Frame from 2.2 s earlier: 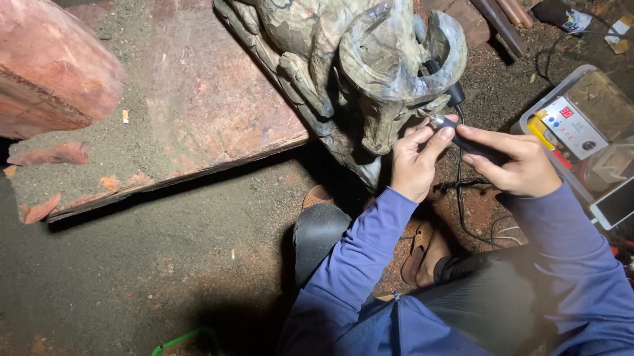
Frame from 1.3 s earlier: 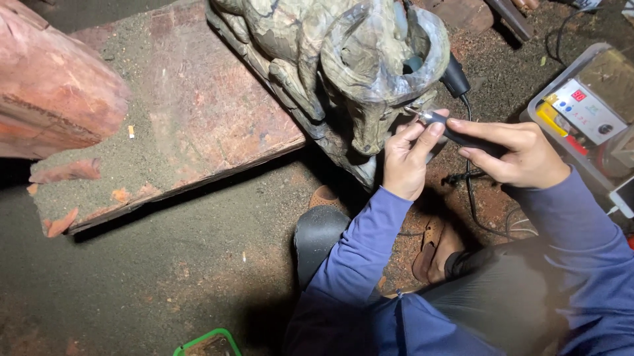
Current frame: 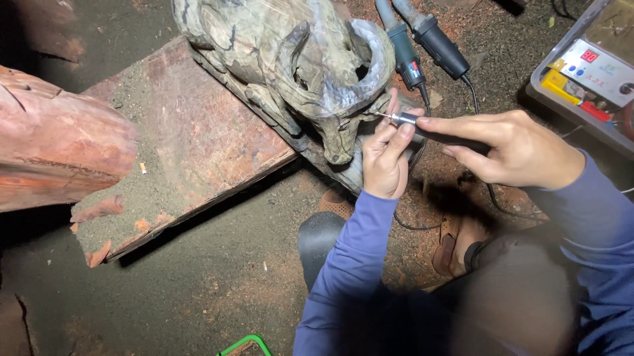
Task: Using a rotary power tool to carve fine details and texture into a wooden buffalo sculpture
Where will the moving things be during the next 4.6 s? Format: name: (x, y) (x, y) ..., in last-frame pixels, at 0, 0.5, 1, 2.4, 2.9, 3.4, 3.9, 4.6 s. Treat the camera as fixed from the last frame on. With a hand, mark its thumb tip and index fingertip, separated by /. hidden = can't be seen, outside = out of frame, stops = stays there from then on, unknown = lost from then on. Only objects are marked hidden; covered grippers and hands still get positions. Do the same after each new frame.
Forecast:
black rotary carving handpiece: (446, 134) (456, 176) (441, 151) (448, 142) (457, 132) (462, 125) (469, 117) (467, 113)
left hand: (410, 130)/(416, 119) (413, 137)/(436, 128) (389, 132)/(404, 127) (393, 119)/(404, 125) (399, 118)/(412, 118) (399, 116)/(410, 130) (405, 110)/(417, 103) (399, 111)/(418, 97)
right hand: (457, 156)/(428, 126) (482, 199)/(442, 158) (438, 165)/(427, 147) (438, 151)/(428, 138) (452, 140)/(440, 126) (461, 131)/(451, 114) (469, 123)/(454, 106) (470, 121)/(454, 100)

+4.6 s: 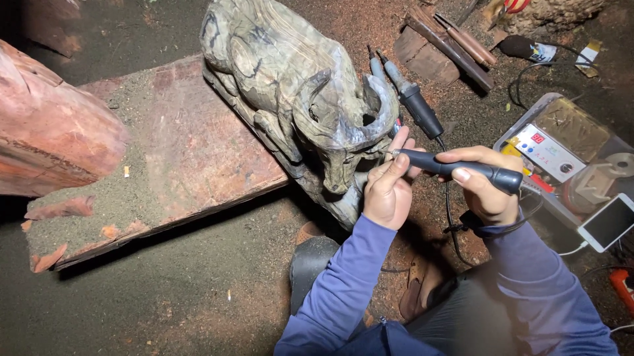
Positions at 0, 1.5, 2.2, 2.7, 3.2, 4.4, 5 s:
black rotary carving handpiece: (459, 169) (433, 171) (442, 172) (450, 171) (460, 170) (410, 202) (409, 201)
left hand: (401, 158)/(417, 149) (388, 158)/(392, 138) (395, 156)/(402, 139) (396, 157)/(409, 151) (405, 156)/(419, 153) (392, 174)/(398, 170) (389, 174)/(396, 171)
right hand: (461, 176)/(448, 156) (435, 176)/(424, 161) (445, 177)/(432, 157) (453, 178)/(442, 161) (459, 175)/(448, 158) (418, 218)/(404, 176) (417, 216)/(401, 175)

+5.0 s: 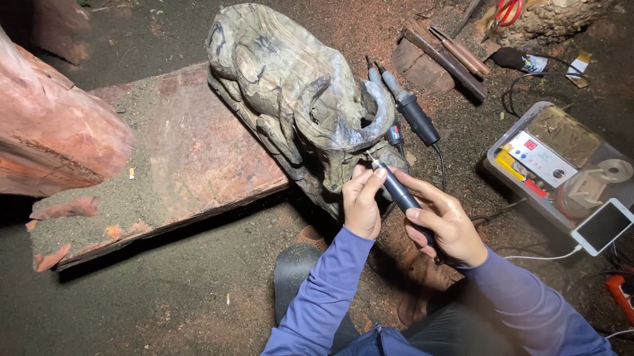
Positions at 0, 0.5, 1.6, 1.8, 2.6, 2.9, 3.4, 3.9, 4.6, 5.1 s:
black rotary carving handpiece: (404, 198) (408, 201) (425, 178) (421, 174) (426, 171) (425, 170) (427, 178) (427, 183) (424, 184) (424, 189)
left hand: (385, 172)/(391, 170) (392, 173)/(397, 168) (392, 169)/(408, 164) (386, 165)/(394, 176) (390, 166)/(404, 164) (391, 163)/(403, 158) (398, 165)/(409, 162) (399, 167)/(408, 169) (406, 168)/(414, 164) (398, 172)/(405, 164)
right hand: (411, 211)/(396, 171) (417, 212)/(402, 173) (437, 196)/(407, 164) (432, 190)/(400, 161) (439, 190)/(405, 159) (439, 187)/(405, 158) (440, 196)/(413, 164) (438, 201)/(415, 167) (428, 208)/(419, 167) (423, 200)/(404, 177)

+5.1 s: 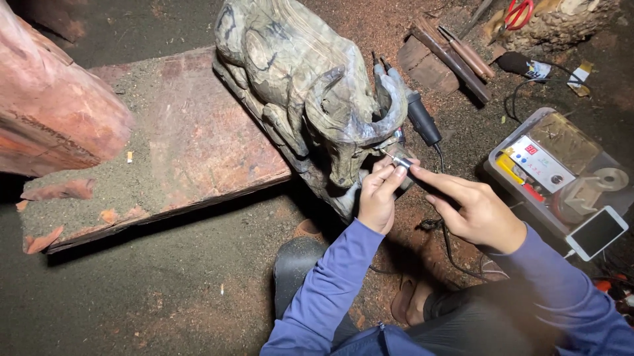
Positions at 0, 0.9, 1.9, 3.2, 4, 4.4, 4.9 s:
left hand: (408, 167)/(414, 159) (414, 164)/(417, 158) (409, 169)/(421, 162) (420, 167)/(428, 157) (409, 169)/(413, 167) (409, 170)/(412, 176) (410, 168)/(413, 170)
right hand: (432, 197)/(415, 171) (436, 194)/(420, 167) (459, 203)/(422, 165) (447, 200)/(435, 166) (429, 196)/(420, 172) stops

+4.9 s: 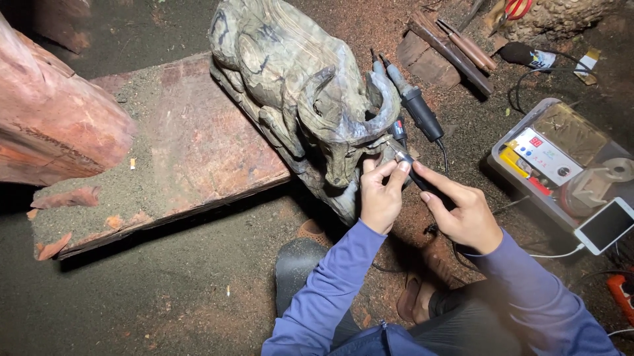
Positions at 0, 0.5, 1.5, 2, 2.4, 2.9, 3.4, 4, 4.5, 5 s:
black rotary carving handpiece: (431, 188) (430, 189) (396, 189) (399, 188) (403, 189) (401, 189) (373, 199) (443, 196) (423, 196) (450, 157)
wooden buffalo sculpture: (300, 93) (300, 93) (300, 93) (300, 93) (300, 93) (300, 93) (300, 93) (300, 93) (321, 100) (327, 114)
left hand: (406, 169)/(410, 171) (406, 168)/(410, 178) (385, 171)/(389, 165) (386, 170)/(389, 165) (386, 171)/(389, 164) (385, 171)/(390, 168) (373, 175)/(381, 184) (283, 99)/(282, 105) (327, 80)/(309, 79) (326, 86)/(307, 92)
right hand: (426, 195)/(416, 169) (423, 195)/(413, 170) (394, 197)/(392, 172) (396, 196)/(396, 171) (397, 196)/(395, 171) (394, 200)/(392, 173) (372, 213)/(381, 175) (414, 193)/(425, 184) (406, 185)/(420, 178) (429, 152)/(431, 143)

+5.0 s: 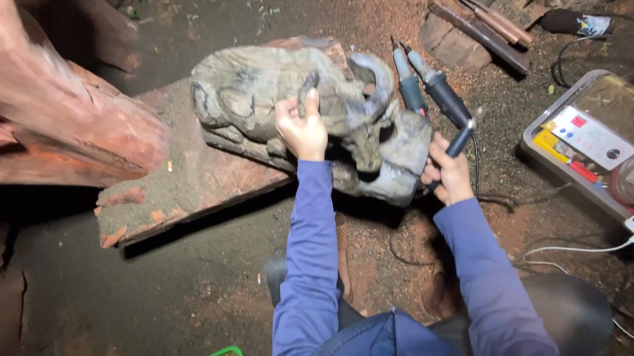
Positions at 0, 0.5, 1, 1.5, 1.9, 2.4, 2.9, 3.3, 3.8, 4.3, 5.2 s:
black rotary carving handpiece: (456, 146) (472, 123) (514, 116) (495, 123) (474, 126) (495, 122) (502, 131) (395, 160) (384, 153) (380, 145) (384, 136)
wooden buffalo sculpture: (315, 119) (309, 127) (309, 127) (309, 127) (309, 127) (308, 107) (311, 92) (303, 94) stops
left hand: (316, 92)/(300, 98) (371, 229)/(364, 237) outside outside (402, 246)/(400, 239) (386, 137)/(382, 143) (393, 132)/(386, 139) (374, 145)/(380, 136) (363, 139)/(369, 135) (361, 130)/(368, 130) (362, 124)/(379, 122)
right hand: (431, 143)/(436, 133) (449, 128)/(451, 118) (486, 122)/(485, 107) (477, 139)/(478, 116) (464, 144)/(475, 111) (476, 140)/(480, 127) (490, 150)/(506, 123) (389, 174)/(386, 140) (383, 169)/(371, 138) (379, 161)/(366, 131) (390, 150)/(373, 125)

